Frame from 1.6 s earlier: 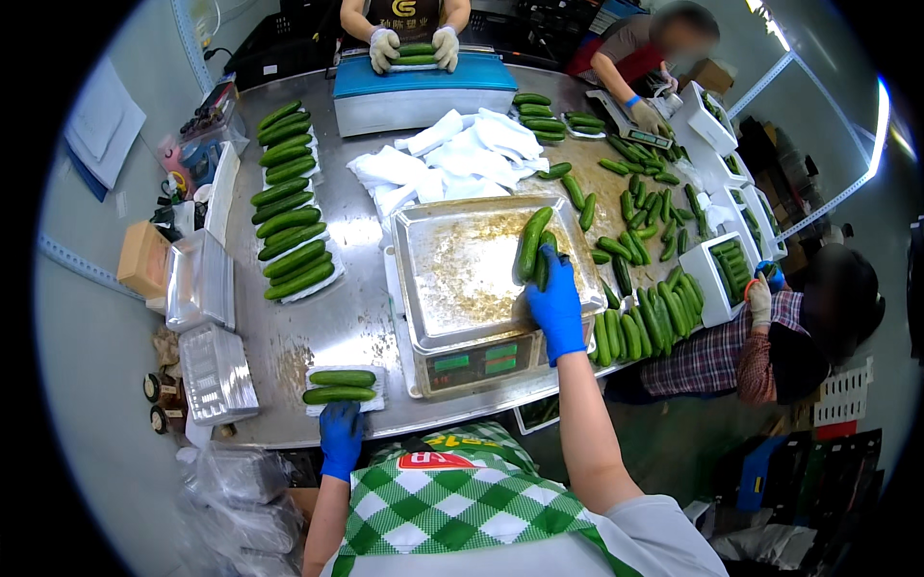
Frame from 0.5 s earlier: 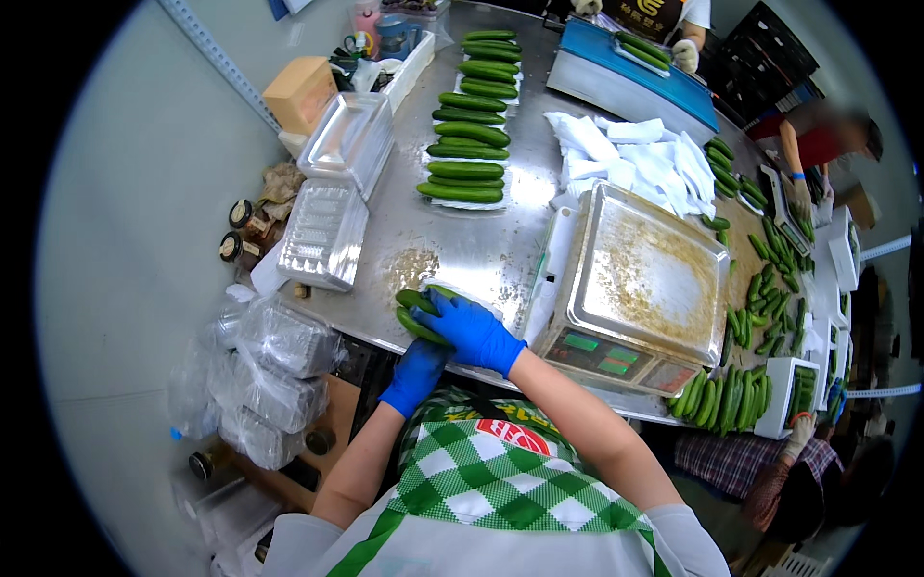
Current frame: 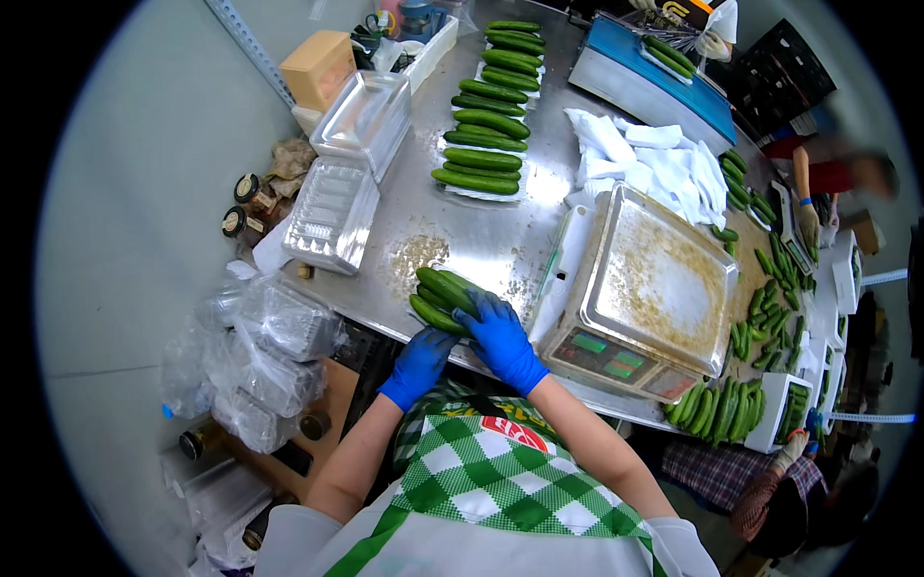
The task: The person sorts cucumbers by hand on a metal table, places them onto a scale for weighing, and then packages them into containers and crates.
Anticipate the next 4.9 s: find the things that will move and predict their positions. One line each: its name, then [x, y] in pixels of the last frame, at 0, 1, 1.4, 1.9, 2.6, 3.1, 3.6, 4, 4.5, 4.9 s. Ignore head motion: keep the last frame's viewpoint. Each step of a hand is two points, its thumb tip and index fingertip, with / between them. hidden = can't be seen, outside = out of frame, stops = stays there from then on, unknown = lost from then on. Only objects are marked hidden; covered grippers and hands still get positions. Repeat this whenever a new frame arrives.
pair of green cucumbers: [450, 290] [471, 236] [484, 190] [490, 153] stops
foam-lined tray with cucumbers: [449, 309] [468, 248] [482, 200] [491, 164] stops
light green cucumber: hidden [732, 331] [732, 331] [732, 331] [732, 331] [732, 331] [732, 331] [732, 331] [726, 325] [714, 315]
left hand: [450, 351]/[457, 338] [482, 284]/[494, 229] [487, 234]/[495, 181] [493, 190]/[503, 140] [466, 294]/[473, 261] [458, 274]/[457, 248] [604, 251]/[604, 227] [647, 287]/[646, 270] [638, 281]/[637, 265] [640, 282]/[633, 265]
right hand: [474, 336]/[459, 312] [672, 328]/[676, 313] [671, 333]/[675, 314] [679, 336]/[687, 318] [657, 403]/[660, 397] [669, 400]/[666, 393] [660, 385]/[660, 386] [695, 386]/[696, 373] [722, 330]/[723, 323] [709, 321]/[708, 307]

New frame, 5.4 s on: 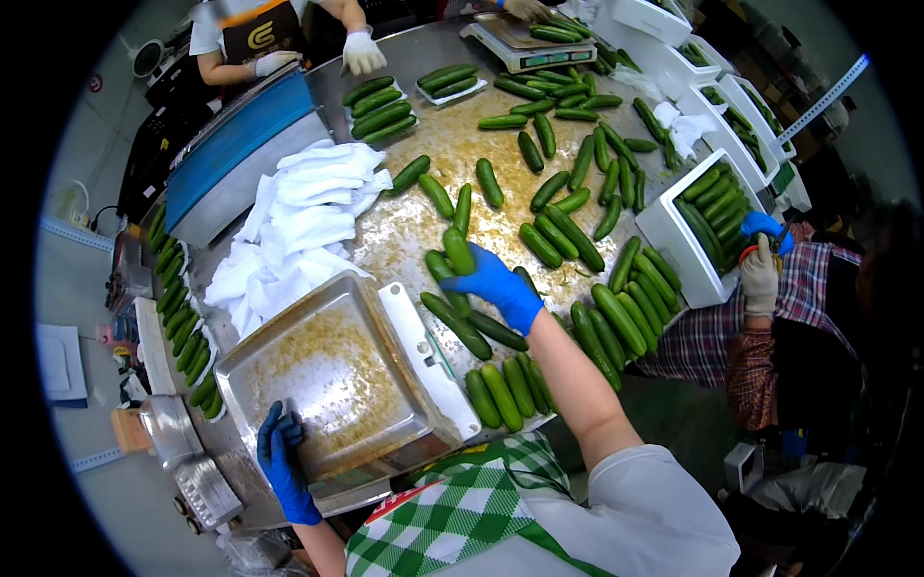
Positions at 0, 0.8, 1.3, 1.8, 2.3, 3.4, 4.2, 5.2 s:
dark green cucumber: [445, 278] [305, 433] stops
light green cucumber: [458, 251] [287, 374] stops
pair of plump green cucumbers: [549, 241] [539, 237] [541, 236] [368, 355] [337, 403] stops
green cucumber: [489, 183] [489, 183] [489, 183] [489, 183] [489, 183] [469, 207] [424, 273] [338, 347]
left hand: [275, 430]/[276, 408] [274, 430]/[270, 408] [279, 431]/[276, 411] [279, 430]/[276, 410] [283, 425]/[276, 405] [284, 433]/[278, 414] [285, 431]/[280, 411] [282, 303]/[276, 278]
right hand: [442, 294]/[440, 255] [533, 248]/[545, 220] [534, 248]/[549, 224] [396, 371]/[357, 313] [418, 281]/[409, 251] [468, 214]/[465, 204] [423, 281]/[420, 255] [419, 336]/[406, 307]

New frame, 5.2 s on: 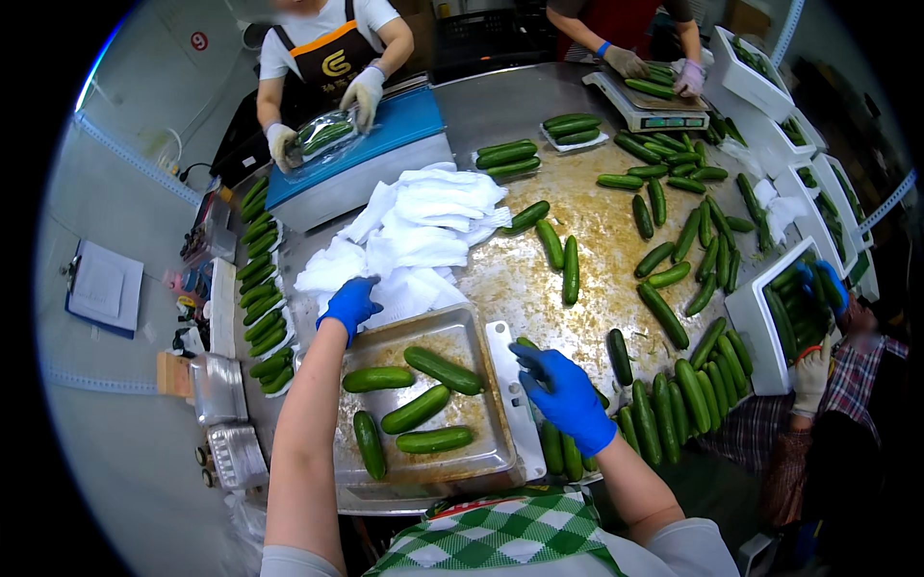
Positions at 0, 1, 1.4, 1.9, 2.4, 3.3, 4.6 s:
white foam net sleeve: [354, 274] [417, 425] [434, 469] [626, 445] [566, 481] [434, 496] [267, 424]
clear plastic tray: hidden hidden hidden [235, 463] [246, 442] [242, 455] [277, 437]
left hand: [378, 308]/[377, 283] [390, 438]/[376, 384] [427, 472]/[422, 449] [217, 444]/[211, 431] [241, 435]/[239, 430] [287, 441]/[286, 435] [260, 448]/[257, 430]
right hand: [523, 379]/[517, 350] [448, 433]/[446, 396] [439, 477]/[447, 455] [648, 454]/[651, 427] [582, 498]/[594, 473] [453, 505]/[460, 492] [678, 318]/[694, 301]

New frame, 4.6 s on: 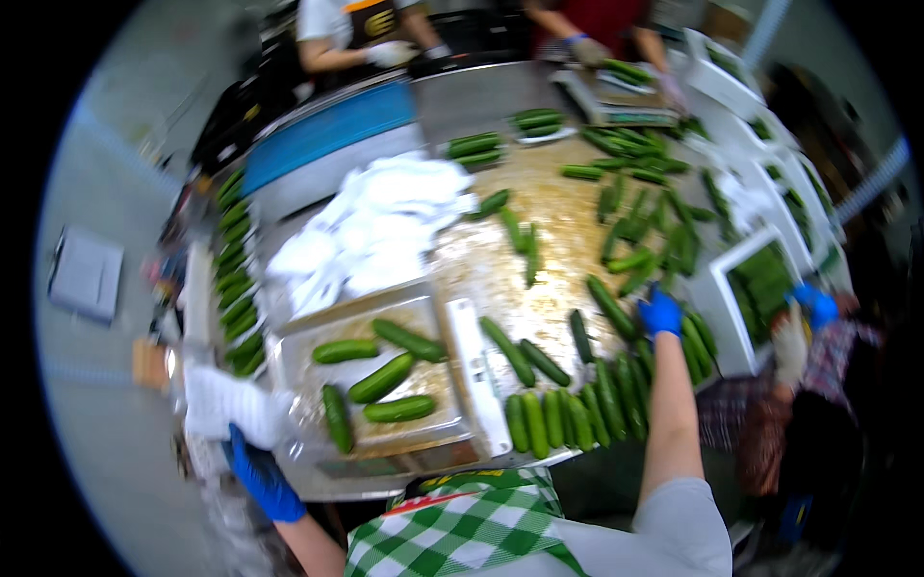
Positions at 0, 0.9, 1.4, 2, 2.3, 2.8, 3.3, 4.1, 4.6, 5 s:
light green cucumber: [345, 351] [345, 351] [336, 341] [555, 386] [559, 376] [558, 354] [556, 335] stops
green cucumber: [409, 340] [409, 340] [409, 340] [409, 340] [409, 340] [409, 340] [404, 309] [745, 375] [697, 332] [841, 452]
thick green cucumber: [657, 293] [408, 335] [413, 336] [413, 336] [413, 336] [413, 336] [409, 331] [750, 379] [698, 340] [794, 475]
white foam net sleeve: [238, 407] [202, 467] [191, 484] [198, 442] [206, 434] [211, 459] [220, 468] [227, 419] [211, 432] [222, 464]
clear plastic tray: [248, 420] [209, 475] [199, 491] [205, 450] [214, 440] [219, 465] [226, 474] hidden hidden hidden
left hand: [231, 430]/[228, 413] [206, 486]/[198, 473] [195, 501]/[189, 487] [198, 461]/[191, 449] [207, 452]/[201, 440] [212, 477]/[206, 464] [221, 484]/[213, 472] [225, 443]/[222, 428] [220, 452]/[219, 436] [225, 482]/[217, 468]
right hand: [640, 302]/[655, 285] [427, 340]/[435, 329] [352, 354]/[334, 327] [540, 410]/[558, 382] [553, 401]/[567, 371] [496, 337]/[498, 301] [430, 344]/[413, 314] [733, 375]/[745, 368] [701, 348]/[703, 329] [744, 433]/[765, 393]

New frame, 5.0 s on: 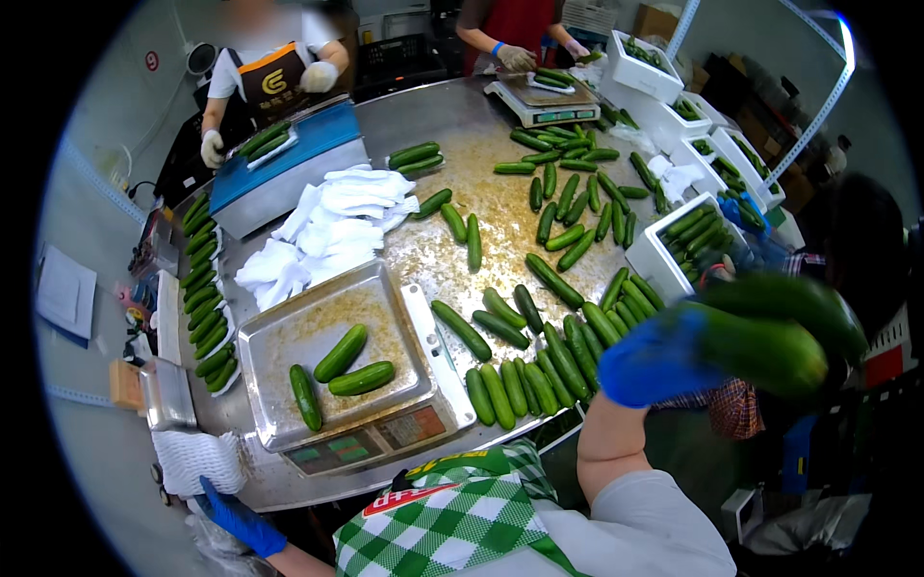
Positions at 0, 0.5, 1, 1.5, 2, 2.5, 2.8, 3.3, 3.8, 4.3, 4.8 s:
green cucumber: [787, 306] [331, 401] [309, 427] [310, 438] [327, 439] [363, 417] [726, 225] [265, 451] [285, 466] [258, 472] [264, 439]
thick green cucumber: [751, 349] [349, 423] [326, 442] [322, 453] [338, 453] [366, 430] [733, 248] [282, 471] [302, 487] [271, 490] [270, 453]
white foam net sleeve: [199, 462] [195, 472] [183, 461] [181, 448] [190, 438] [181, 424] [189, 446] [195, 472] [257, 431] [278, 433] [275, 439]
left hand: [203, 479]/[194, 467] [197, 490]/[189, 482] [183, 481]/[180, 473] [181, 465]/[177, 456] [189, 458]/[184, 446] [184, 446]/[183, 432] [188, 463]/[185, 452] [198, 494]/[191, 489] [261, 447]/[254, 431] [288, 455]/[284, 441] [290, 468]/[288, 455]
right hand: [680, 317]/[693, 286] [356, 449]/[353, 419] [335, 471]/[328, 433] [332, 480]/[332, 440] [349, 478]/[345, 445] [380, 457]/[387, 404] [669, 255]/[709, 230] [310, 488]/[287, 451] [323, 509]/[308, 467] [293, 503]/[275, 470] [282, 452]/[272, 441]

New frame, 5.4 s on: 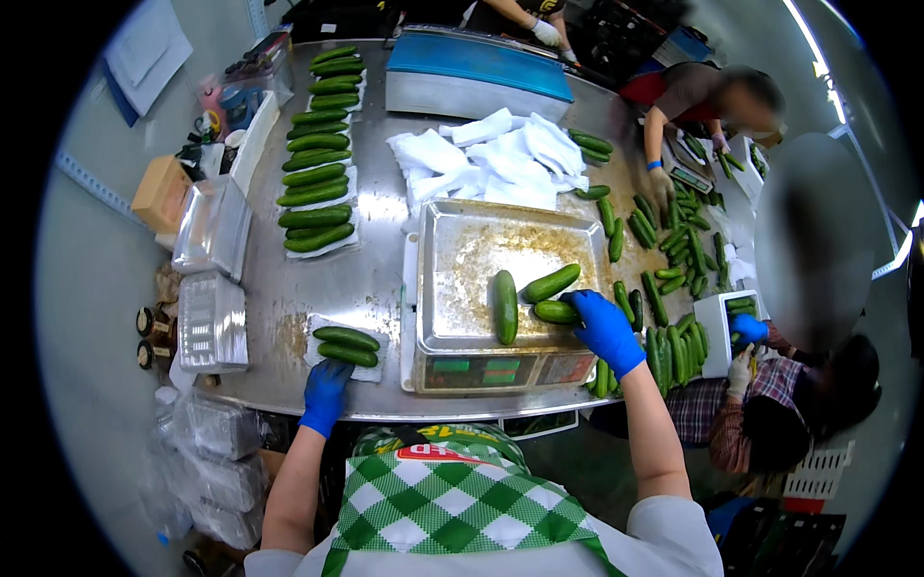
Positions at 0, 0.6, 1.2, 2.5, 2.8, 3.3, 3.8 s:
dark green cucumber: [505, 306] [505, 306] [505, 306] [350, 335] [345, 335] [348, 336] hidden
pair of plump green cucumbers: [556, 299] [539, 268] [337, 352] [332, 357] [331, 354] [329, 349] hidden
left hand: [342, 380]/[353, 364] [352, 384]/[359, 366] [353, 393]/[355, 381] [347, 386]/[345, 377] [326, 385]/[321, 372] [318, 371]/[311, 351] [348, 382]/[340, 332]
right hand: [577, 324]/[567, 302] [539, 301]/[529, 249] [352, 374]/[344, 330] [354, 371]/[332, 343] [348, 368]/[317, 347] [343, 357]/[317, 336] [339, 359]/[324, 333]

